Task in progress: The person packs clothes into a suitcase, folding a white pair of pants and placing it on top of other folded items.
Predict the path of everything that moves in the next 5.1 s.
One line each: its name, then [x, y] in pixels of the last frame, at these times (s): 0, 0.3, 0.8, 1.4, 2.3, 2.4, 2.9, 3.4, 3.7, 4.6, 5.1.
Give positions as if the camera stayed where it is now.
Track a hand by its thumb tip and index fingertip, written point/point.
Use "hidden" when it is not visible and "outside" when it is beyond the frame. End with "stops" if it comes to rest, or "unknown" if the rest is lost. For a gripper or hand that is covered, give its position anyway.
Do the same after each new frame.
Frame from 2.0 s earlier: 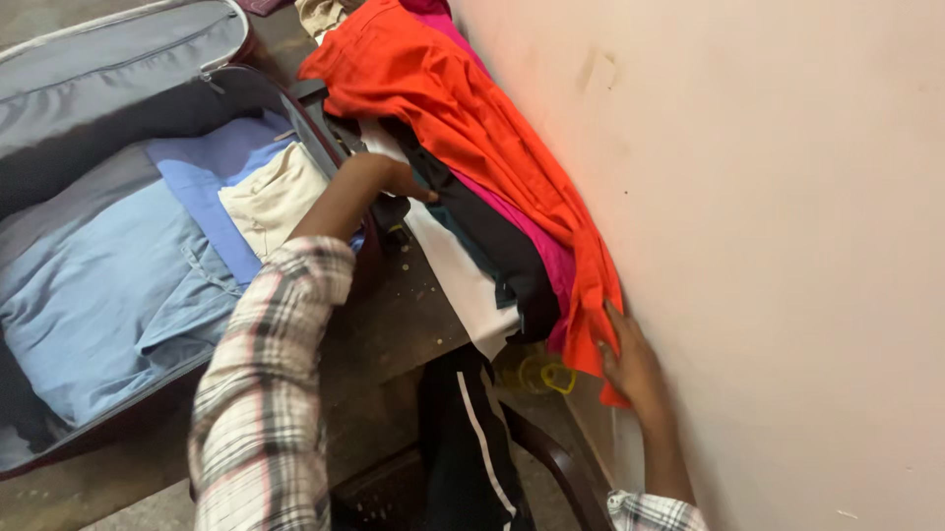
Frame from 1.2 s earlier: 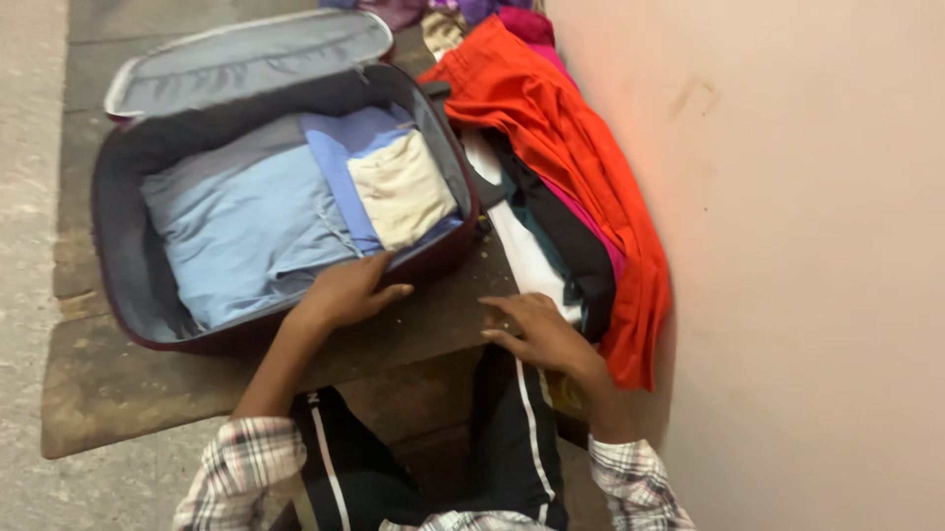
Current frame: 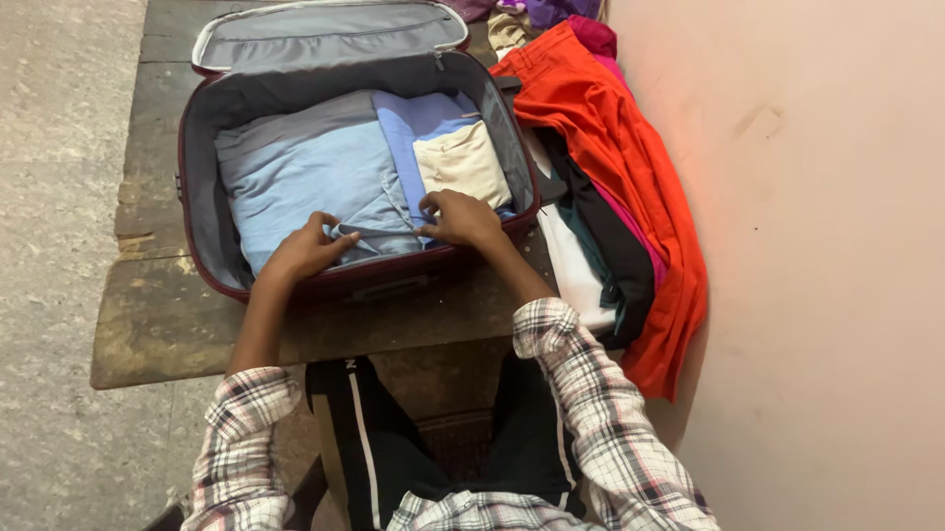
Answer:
cream white pants: [462, 165] [462, 165] [462, 165] [462, 165] [462, 165] [462, 165] [461, 173] [459, 142] [467, 129] [359, 177] [367, 172]
left hand: [357, 239]/[331, 225] [356, 235]/[332, 223] [353, 227]/[330, 232] [366, 248]/[328, 221] [384, 250]/[321, 213] [386, 251]/[319, 212] [385, 249]/[320, 215] [386, 250]/[322, 217] [381, 246]/[318, 218] [331, 176]/[318, 195] [350, 192]/[352, 173]
right hand: [419, 234]/[426, 209] [419, 238]/[425, 211] [418, 221]/[425, 209] [417, 218]/[429, 197] [438, 204]/[468, 159] [436, 210]/[465, 156] [441, 217]/[438, 157] [471, 165]/[474, 125] [490, 154]/[498, 114] [380, 203]/[395, 165] [376, 204]/[385, 167]

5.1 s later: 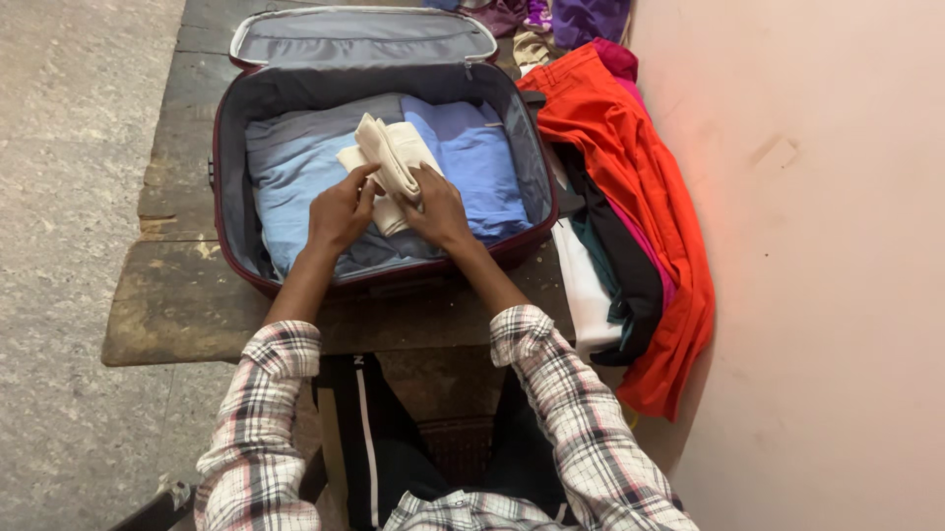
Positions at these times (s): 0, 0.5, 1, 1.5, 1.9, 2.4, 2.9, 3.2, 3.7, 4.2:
cream white pants: [390, 167] [410, 163] [404, 190] [408, 188] [411, 188] [406, 177] stops
turquoise folded garment: hidden hidden [384, 104] [399, 94] [407, 90] [359, 95] [326, 118] [331, 125] [332, 130] [329, 101]
left hand: [373, 184]/[376, 166] [400, 228]/[375, 178] [393, 215]/[372, 176] [380, 163]/[362, 122] [373, 162]/[379, 128] [311, 169]/[296, 162] [274, 110]/[276, 112] [293, 68]/[259, 51] [289, 146]/[267, 153] [285, 100]/[273, 87]
right hand: [397, 198]/[409, 162] [450, 154]/[464, 139] [441, 184]/[460, 161] [440, 212]/[441, 195] stops

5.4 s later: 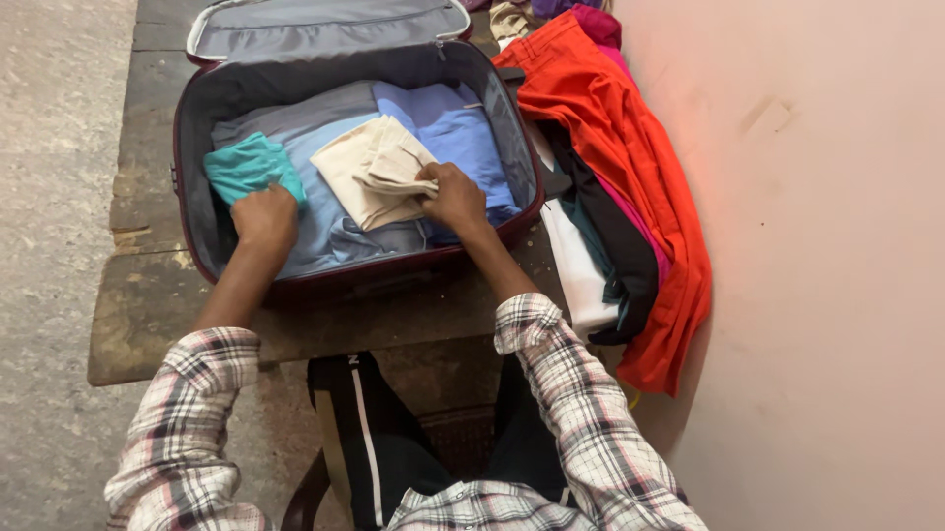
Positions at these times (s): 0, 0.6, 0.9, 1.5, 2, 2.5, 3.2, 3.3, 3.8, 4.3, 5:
cream white pants: [374, 171] [409, 149] [411, 151] [382, 157] [381, 166] [358, 175] [338, 187] stops
turquoise folded garment: [253, 168] [231, 164] stops
left hand: [282, 220]/[275, 202] [390, 210]/[345, 165] [398, 201]/[345, 140] [293, 171]/[236, 143] [352, 199]/[303, 179] [220, 181]/[232, 159] [268, 236]/[224, 170] [257, 234]/[219, 169] [101, 178]/[100, 175] [128, 212]/[112, 202] [237, 224]/[188, 170]
right hand: [421, 201]/[420, 179] [470, 132]/[485, 123] [471, 143]/[490, 112] [449, 156]/[449, 149] [445, 173]/[467, 142] [445, 178]/[469, 146] [446, 181]/[466, 153] [446, 181]/[465, 154] [444, 181]/[465, 154] [446, 181]/[467, 152] [456, 166]/[491, 137]

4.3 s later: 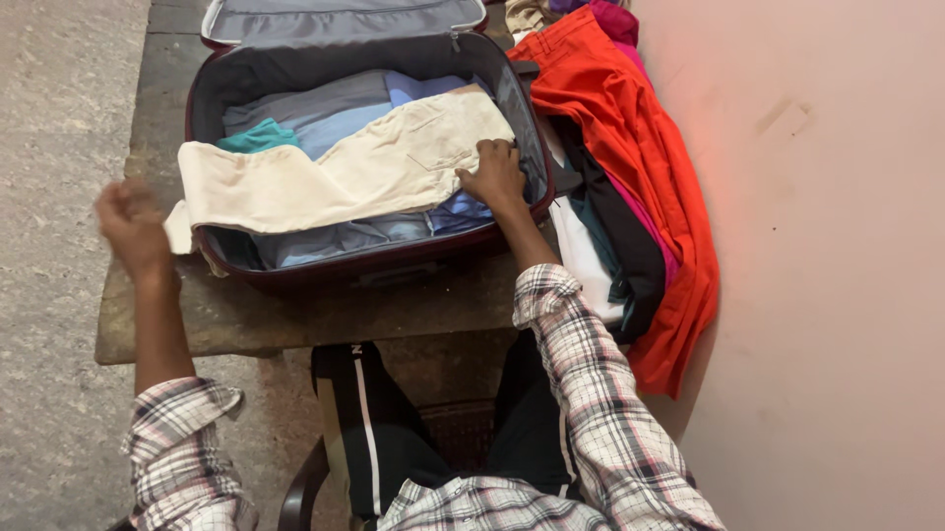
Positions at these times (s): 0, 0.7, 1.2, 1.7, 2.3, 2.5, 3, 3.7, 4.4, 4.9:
cream white pants: [349, 177] [349, 179] [346, 177] [347, 178] [347, 173] [347, 172] [351, 168] [376, 172] [371, 173] [361, 173]
left hand: [141, 193]/[125, 182] [249, 209]/[203, 153] [260, 200]/[211, 160] [257, 198]/[211, 161] [257, 196]/[209, 159] [257, 195]/[211, 158] [253, 190]/[207, 159] [250, 183]/[205, 160] [224, 168]/[177, 156] [188, 165]/[194, 178]
right hand: [459, 175]/[481, 148] [469, 161]/[506, 133] [462, 164]/[504, 134] [453, 150]/[495, 115] [454, 142]/[505, 115] [451, 148]/[474, 127] [469, 126]/[495, 95] [565, 135]/[583, 130] [568, 130]/[579, 137] [516, 139]/[541, 122]

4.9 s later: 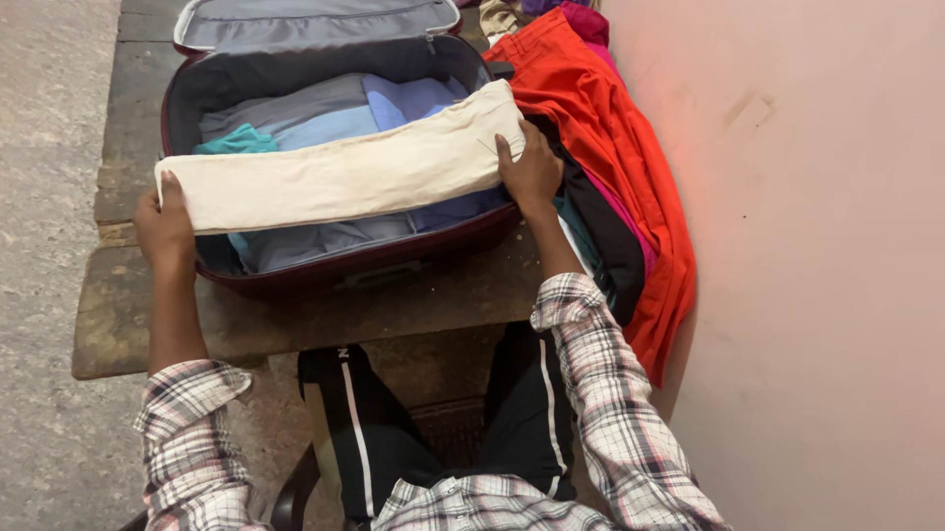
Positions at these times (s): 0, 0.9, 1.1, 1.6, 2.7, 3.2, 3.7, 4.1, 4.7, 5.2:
cream white pants: [347, 177] [351, 179] [351, 178] [348, 173] [350, 177] [352, 176] [346, 178] [349, 182] [331, 176] [324, 133]
left hand: [170, 174]/[177, 187] [175, 179]/[159, 163] [176, 180]/[160, 164] [175, 183]/[159, 167] [174, 180]/[159, 162] [180, 180]/[165, 156] [162, 215]/[184, 226] [168, 239]/[174, 245] [57, 216]/[42, 207] [17, 142]/[19, 138]
right hand: [499, 139]/[523, 121] [499, 138]/[523, 122] [498, 137]/[522, 120] [499, 139]/[524, 121] [499, 137]/[523, 120] [494, 140]/[524, 114] [520, 115]/[534, 145] [537, 129]/[538, 130] [594, 92]/[638, 54] [611, 66]/[656, 16]

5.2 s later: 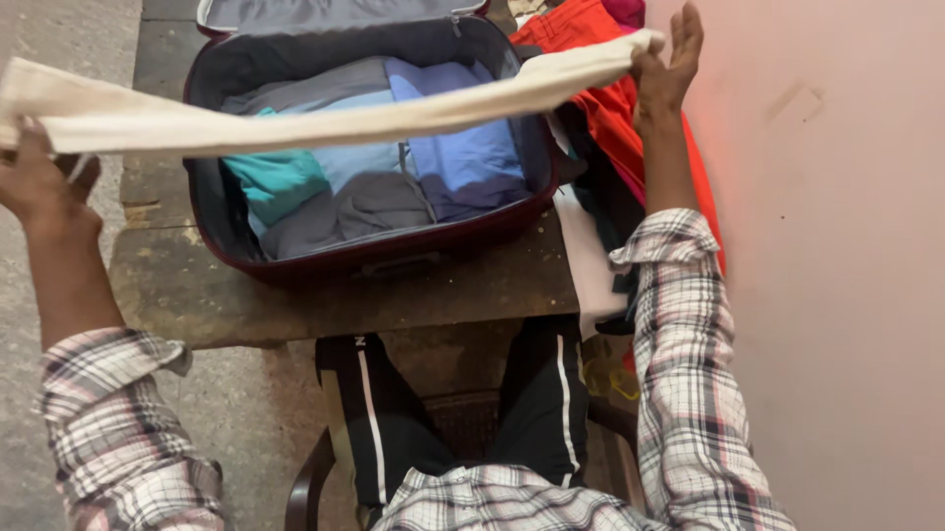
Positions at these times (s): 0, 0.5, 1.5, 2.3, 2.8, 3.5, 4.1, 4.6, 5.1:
cream white pants: [340, 124] [366, 145] [376, 137] [404, 164] [405, 172] [370, 155] [390, 171] [412, 176] [394, 173]
left hand: [29, 126]/[31, 122] [140, 199]/[130, 186] [176, 125]/[171, 111] [143, 264]/[133, 273] [220, 275]/[182, 259] [71, 211]/[71, 208] [154, 228]/[155, 220] [304, 270]/[292, 258] [252, 243]/[238, 215]
right hand: [638, 61]/[688, 9] [584, 137]/[582, 110] [549, 79]/[555, 66] [582, 209]/[569, 187] [567, 203]/[573, 205] [625, 137]/[645, 124] [608, 190]/[595, 196] [662, 186]/[652, 175] [618, 206]/[601, 206]

